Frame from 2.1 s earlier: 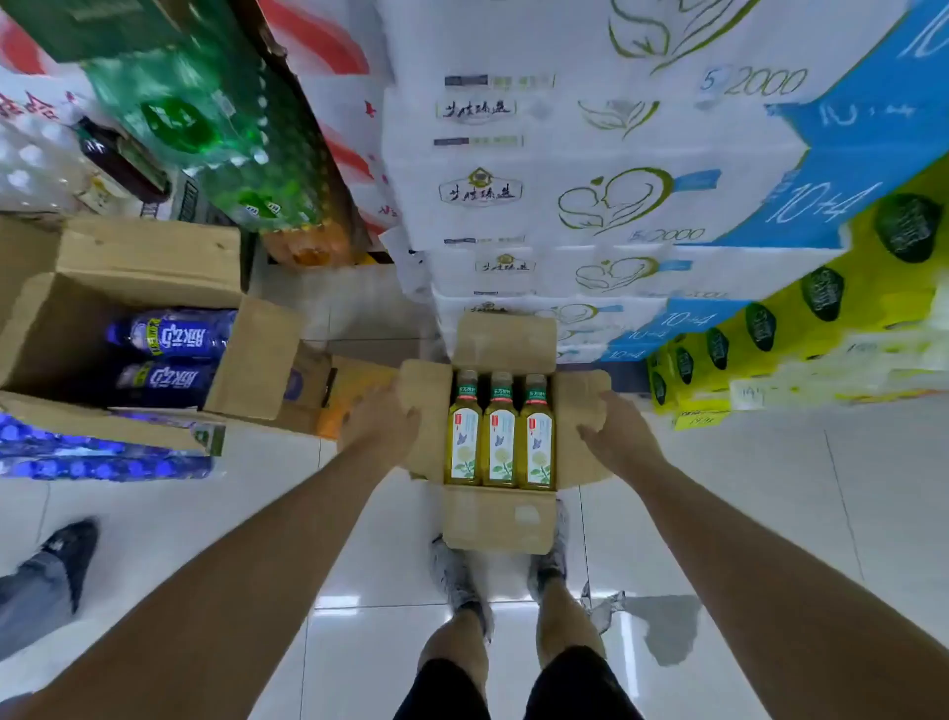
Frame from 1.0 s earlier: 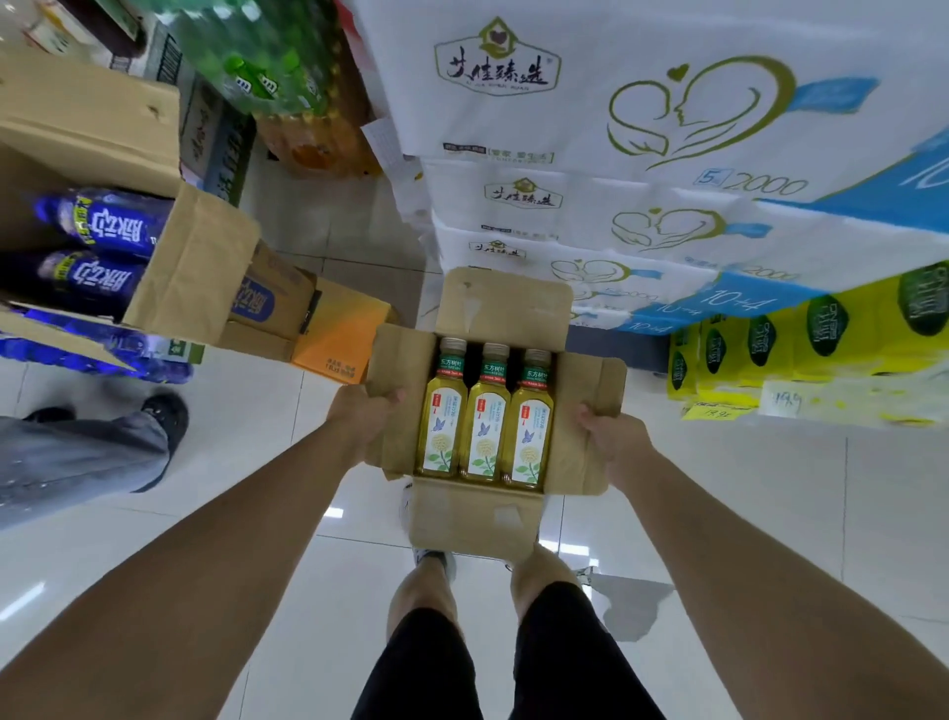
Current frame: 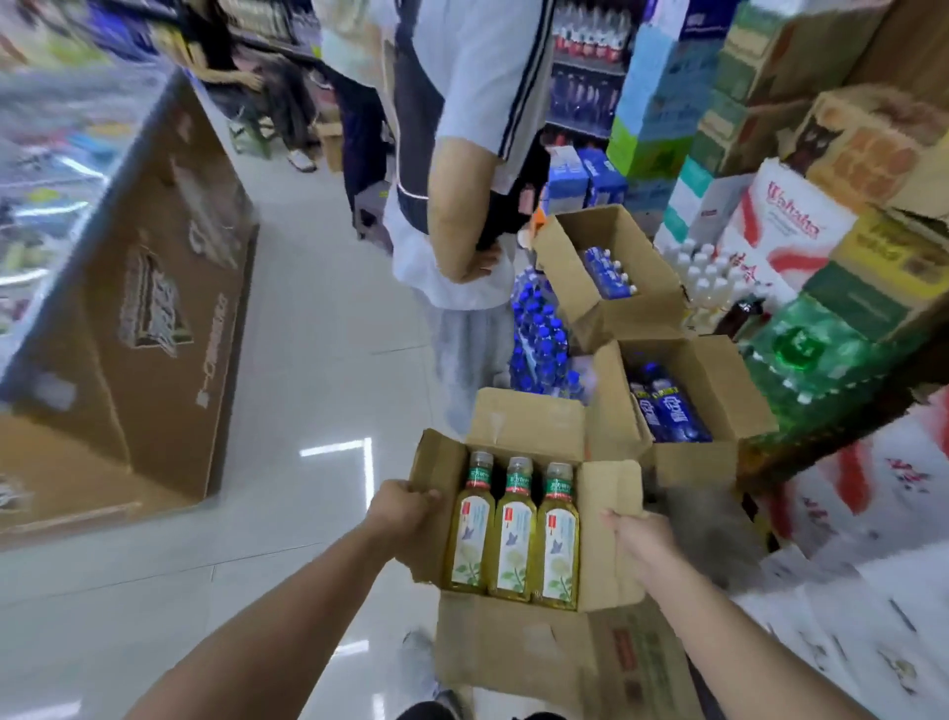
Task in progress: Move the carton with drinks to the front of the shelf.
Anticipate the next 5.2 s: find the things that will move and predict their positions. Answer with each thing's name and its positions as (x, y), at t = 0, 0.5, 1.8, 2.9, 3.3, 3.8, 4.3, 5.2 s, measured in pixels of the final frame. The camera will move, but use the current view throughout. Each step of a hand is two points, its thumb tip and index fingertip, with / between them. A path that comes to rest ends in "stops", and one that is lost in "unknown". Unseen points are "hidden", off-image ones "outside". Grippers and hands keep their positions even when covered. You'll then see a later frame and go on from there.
open cardboard carton: (516, 531) (335, 396) (237, 136) (199, 22) (165, 8) (106, 2) outside outside
yellow tea bottle with white label: (515, 534) (339, 401) (240, 143) (201, 28) (168, 14) (109, 7) outside outside
yellow tea bottle with white label: (559, 540) (370, 392) (256, 131) (210, 16) (175, 2) outside outside outside
yellow tea bottle with white label: (473, 527) (303, 407) (220, 148) (189, 34) (158, 21) (98, 11) outside outside
left hand: (437, 490)/(429, 498) (262, 378)/(254, 390) (191, 125)/(188, 131) (167, 18)/(165, 20) (137, 8)/(137, 12) outside/(76, 1) outside outside
right hand: (595, 510)/(612, 526) (400, 366)/(411, 372) (272, 124)/(291, 136) (222, 14)/(233, 20) outside/(192, 2) outside outside outside

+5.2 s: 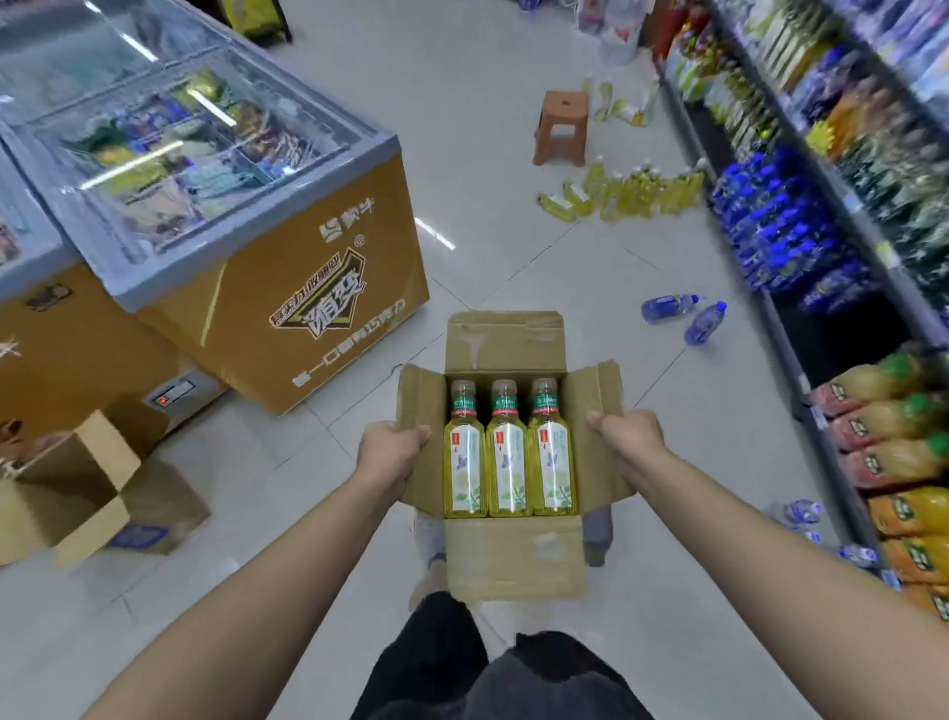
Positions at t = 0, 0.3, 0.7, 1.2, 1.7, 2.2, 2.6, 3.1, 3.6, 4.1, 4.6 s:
open cardboard carton: (509, 450) (504, 286) (518, 146) (547, 43) outside outside outside outside outside (678, 75) (673, 102)
yellow tea bottle with white label: (507, 453) (501, 286) (517, 144) (545, 40) outside outside outside outside outside (678, 72) (673, 100)
yellow tea bottle with white label: (552, 451) (534, 288) (543, 146) (566, 41) outside outside outside outside (688, 5) (678, 83) (674, 111)
yellow tea bottle with white label: (464, 453) (470, 286) (491, 147) (525, 45) outside outside outside outside outside (675, 65) (671, 93)
left hand: (430, 427)/(420, 436) (446, 243)/(436, 254) (476, 101)/(466, 105) (515, 3)/(509, 8) outside outside outside outside outside (682, 47)/(677, 47) (678, 77)/(675, 77)
right hand: (586, 412)/(606, 422) (566, 252)/(584, 268) (569, 116)/(581, 132) (586, 16)/(598, 34) outside outside outside outside outside (697, 71)/(688, 79) (692, 101)/(684, 105)

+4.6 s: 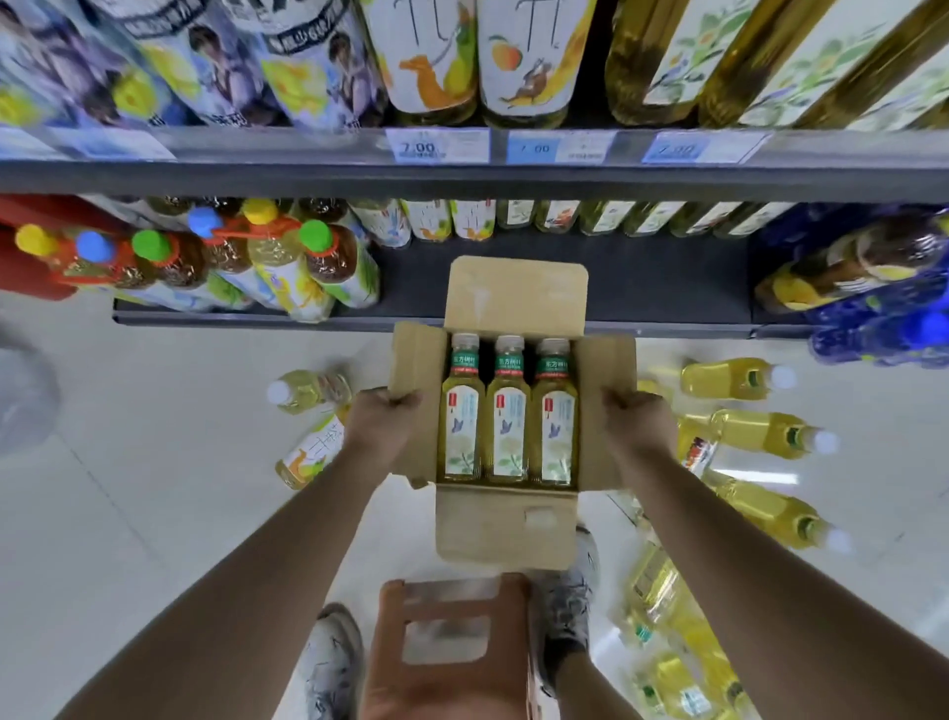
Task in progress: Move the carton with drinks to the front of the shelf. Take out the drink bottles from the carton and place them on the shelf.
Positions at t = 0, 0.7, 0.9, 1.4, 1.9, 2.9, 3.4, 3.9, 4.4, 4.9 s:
left hand: (420, 391)/(415, 400) (413, 478)/(393, 439) (463, 509)/(437, 460) (535, 486)/(494, 429) (479, 411)/(477, 383) (506, 365)/(492, 356) (498, 367)/(499, 346) (468, 405)/(464, 385) (469, 388)/(466, 359) (514, 441)/(494, 359)
right hand: (607, 390)/(607, 413) (693, 467)/(670, 402) (738, 497)/(693, 435) (772, 533)/(731, 447) (718, 451)/(691, 376) (575, 356)/(565, 358) (550, 366)/(549, 349) (515, 409)/(523, 388) (496, 362)/(536, 330) (500, 348)/(533, 329)

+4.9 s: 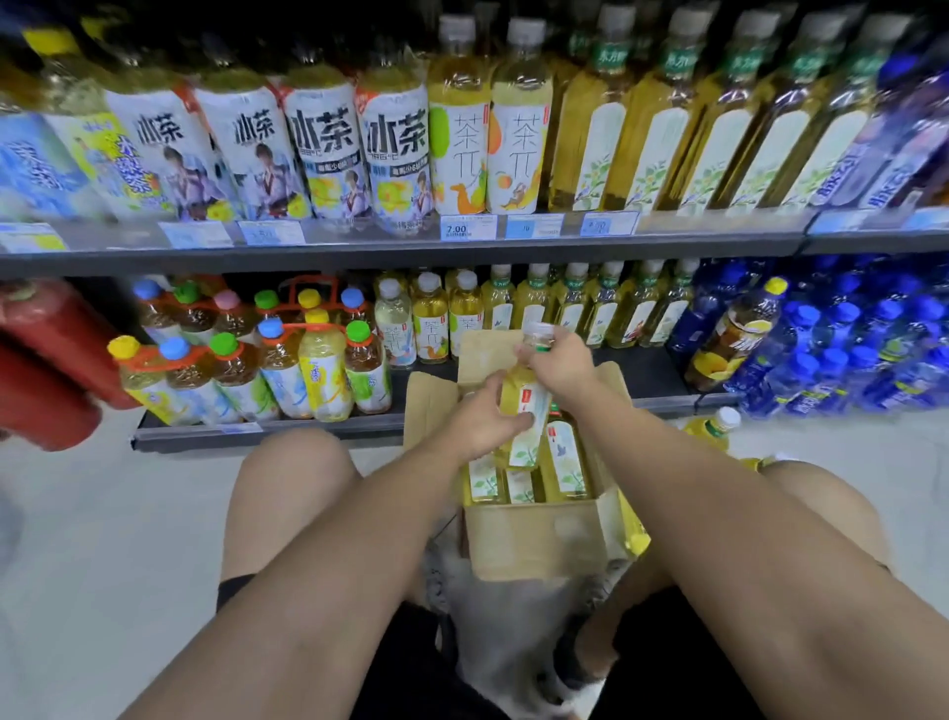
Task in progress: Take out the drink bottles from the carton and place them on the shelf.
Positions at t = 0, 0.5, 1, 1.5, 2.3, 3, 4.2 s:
yellow tea bottle with white label: (526, 401) (489, 362) (473, 347) (477, 320) outside outside outside
yellow tea bottle with white label: (564, 450) (564, 450) (548, 465) (540, 406) outside outside outside
left hand: (537, 419)/(509, 375) (512, 393)/(470, 352) (494, 379)/(455, 345) (503, 354)/(462, 319) outside outside outside
right hand: (516, 344)/(535, 339) (531, 318)/(528, 325) (538, 405)/(546, 392) (534, 368)/(555, 361) outside outside outside

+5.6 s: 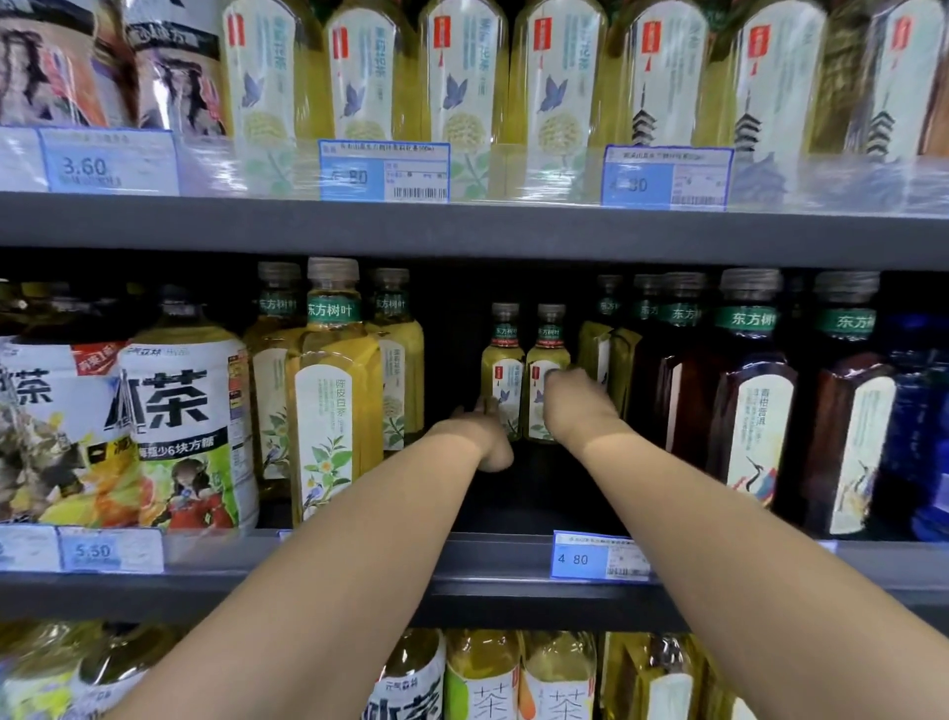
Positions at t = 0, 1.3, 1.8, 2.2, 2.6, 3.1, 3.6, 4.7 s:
yellow tea bottle with white label: (549, 379) (573, 494) hidden hidden hidden hidden hidden hidden
yellow tea bottle with white label: hidden outside outside outside outside outside outside (435, 680)
yellow tea bottle with white label: hidden hidden hidden hidden outside outside outside (696, 639)
left hand: (495, 456)/(486, 397) outside outside outside outside outside outside (564, 623)/(431, 451)
right hand: (573, 399)/(561, 390) outside outside outside outside outside outside (623, 480)/(677, 407)

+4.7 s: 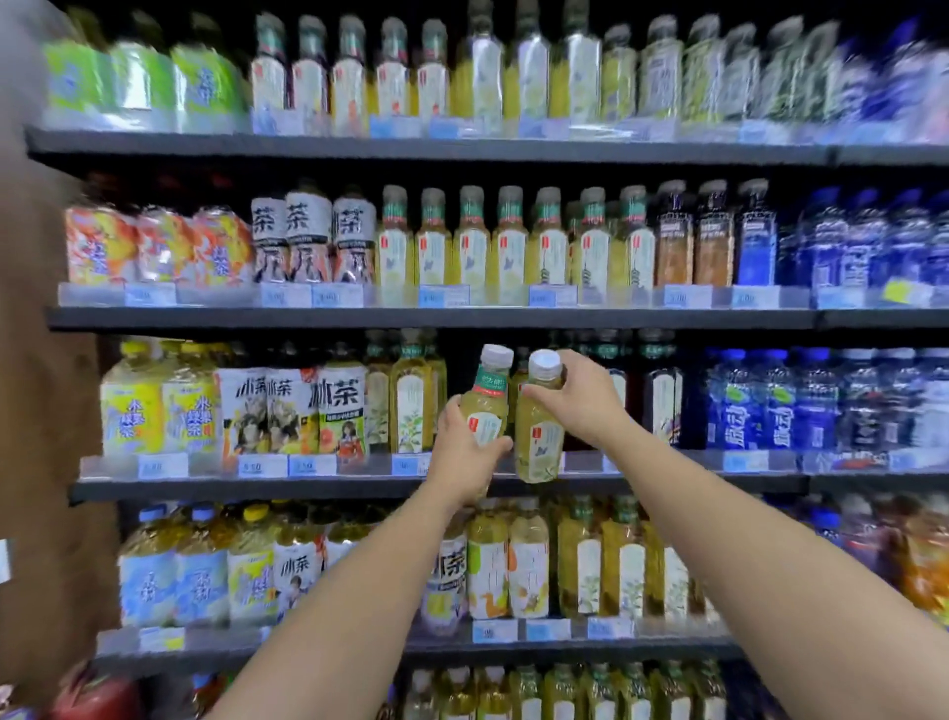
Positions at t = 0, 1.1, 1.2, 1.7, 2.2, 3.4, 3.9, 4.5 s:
yellow tea bottle with white label: (482, 416) (478, 404) (478, 402) (480, 393) (473, 391) (475, 433) hidden hidden
yellow tea bottle with white label: (540, 420) (522, 407) (522, 407) (525, 398) (526, 398) (525, 430) hidden hidden
left hand: (514, 441)/(469, 396) (487, 430)/(462, 421) (487, 428)/(461, 420) (479, 415)/(470, 412) (465, 420)/(463, 416) outside outside outside
right hand: (523, 386)/(540, 371) (505, 414)/(540, 407) (504, 415)/(539, 409) (523, 413)/(534, 407) (523, 418)/(527, 411) outside outside outside

